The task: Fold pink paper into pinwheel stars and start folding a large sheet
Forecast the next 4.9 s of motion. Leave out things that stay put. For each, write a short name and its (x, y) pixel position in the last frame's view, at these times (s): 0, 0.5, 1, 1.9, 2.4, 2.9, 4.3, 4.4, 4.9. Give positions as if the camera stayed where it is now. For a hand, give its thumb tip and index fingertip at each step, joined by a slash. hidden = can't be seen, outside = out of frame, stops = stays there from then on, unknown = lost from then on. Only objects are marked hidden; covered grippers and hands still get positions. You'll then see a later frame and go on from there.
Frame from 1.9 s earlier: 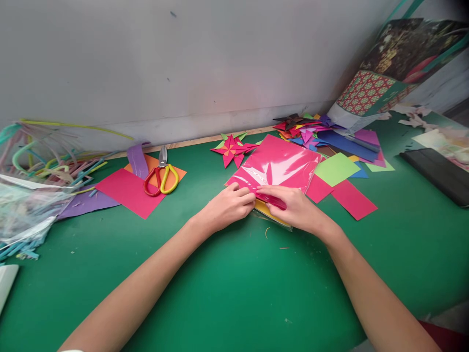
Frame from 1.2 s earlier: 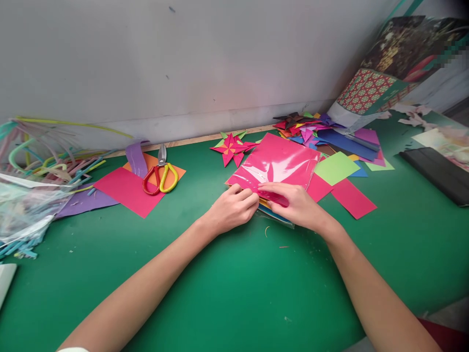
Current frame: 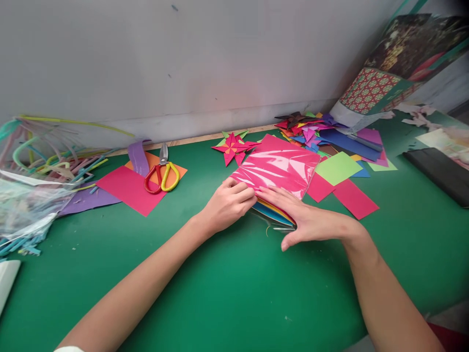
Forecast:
stack of pink and orange paper: (276, 173) (274, 175) (272, 175) (272, 175) (271, 175) (271, 175) (264, 180) (263, 181) (259, 184)
left hand: (254, 199)/(252, 201) (246, 193)/(247, 195) (249, 202)/(247, 202) (249, 203)/(248, 203) (253, 202)/(248, 208) (247, 201)/(244, 207) (251, 210)/(252, 219) (249, 212)/(251, 220) (240, 218)/(244, 225)
right hand: (281, 246)/(261, 194) (289, 199)/(269, 182) (286, 199)/(269, 183) (293, 202)/(269, 185) (282, 200)/(269, 180) (282, 199)/(270, 179) stops

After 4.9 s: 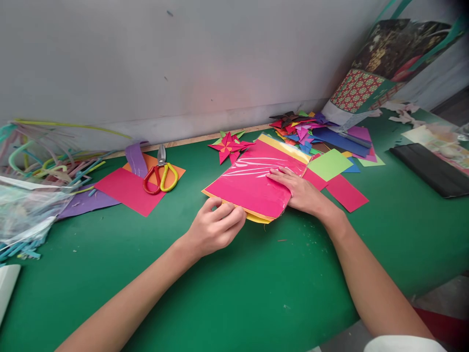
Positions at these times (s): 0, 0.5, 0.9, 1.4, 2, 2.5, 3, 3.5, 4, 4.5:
stack of pink and orange paper: (256, 181) (258, 178) (259, 178) (258, 179) (255, 179) (254, 178) (253, 180) (254, 179) (251, 183) (246, 188)
left hand: (239, 213)/(243, 220) (239, 203)/(245, 201) (238, 203)/(243, 206) (237, 199)/(243, 203) (232, 197)/(237, 203) (232, 201)/(239, 207) (230, 192)/(236, 197) (224, 201)/(227, 206) (216, 206)/(221, 211) (219, 212)/(228, 210)
right hand: (275, 195)/(266, 176) (274, 195)/(266, 175) (285, 209)/(270, 180) (262, 207)/(259, 201) (259, 197)/(259, 202) (261, 198)/(256, 198) (267, 218)/(251, 199) (273, 200)/(253, 186) (270, 195)/(254, 183) (272, 196)/(255, 183)

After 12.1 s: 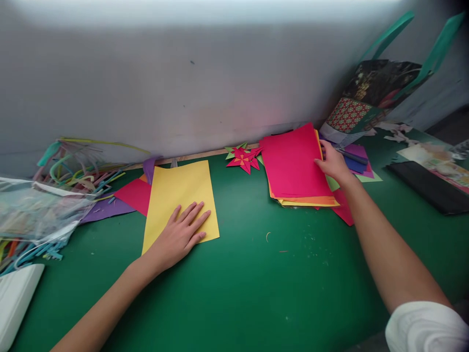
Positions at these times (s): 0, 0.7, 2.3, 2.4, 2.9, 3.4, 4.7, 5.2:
large yellow paper sheet: (180, 204) (173, 205) (119, 226) stops
large pink paper sheet: (293, 163) (291, 167) (288, 167) (288, 166) (286, 165) (289, 163) (215, 224) (216, 223)
left hand: (204, 232)/(212, 212) (177, 227)/(184, 209) unknown
right hand: (313, 157)/(317, 141) (283, 202)/(278, 185) (301, 183)/(298, 186) (303, 181)/(300, 182) (299, 180)/(295, 166) (304, 173)/(313, 182) (262, 199)/(259, 186) (286, 188)/(278, 177)

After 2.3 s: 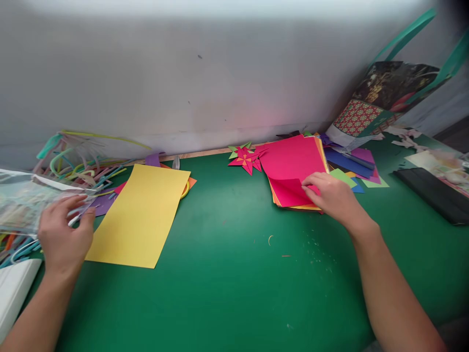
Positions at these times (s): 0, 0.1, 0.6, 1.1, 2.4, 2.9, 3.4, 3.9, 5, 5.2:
stack of pink and orange paper: (295, 171) (295, 171) (295, 171) (295, 171) (298, 174) (309, 168) stops
large pink paper sheet: (293, 168) (293, 168) (292, 167) (295, 165) (217, 224) (217, 224) (224, 214) (247, 227) (243, 222) (244, 222)
right hand: (306, 185)/(303, 189) (308, 184)/(305, 184) (305, 182)/(301, 168) (310, 176)/(320, 186) (265, 200)/(262, 187) (289, 190)/(282, 178) (254, 214)/(251, 191) (267, 206)/(258, 191) (238, 236)/(225, 232) (241, 225)/(231, 222)

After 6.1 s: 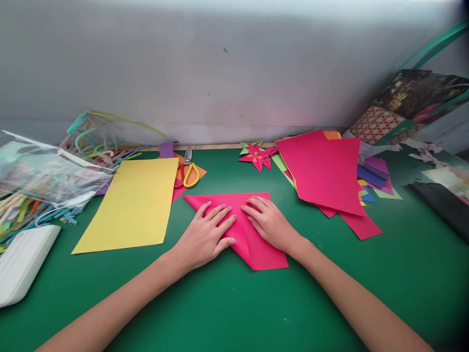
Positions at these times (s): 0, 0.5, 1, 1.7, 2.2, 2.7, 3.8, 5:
large pink paper sheet: (244, 225) (243, 225) (243, 224) (243, 223) (243, 222) (242, 222) (243, 221) (250, 211)
left hand: (234, 239)/(238, 217) (237, 238)/(239, 215) (233, 234)/(236, 211) (232, 232)/(236, 212) (221, 224)/(226, 205) (222, 225)/(226, 206) (233, 199)/(226, 192) (233, 187)/(228, 191)
right hand: (251, 216)/(241, 209) (246, 218)/(238, 203) (246, 218)/(239, 203) (246, 218)/(241, 201) (246, 218)/(240, 201) (246, 218)/(241, 200) (245, 218)/(240, 200) (251, 182)/(253, 180)

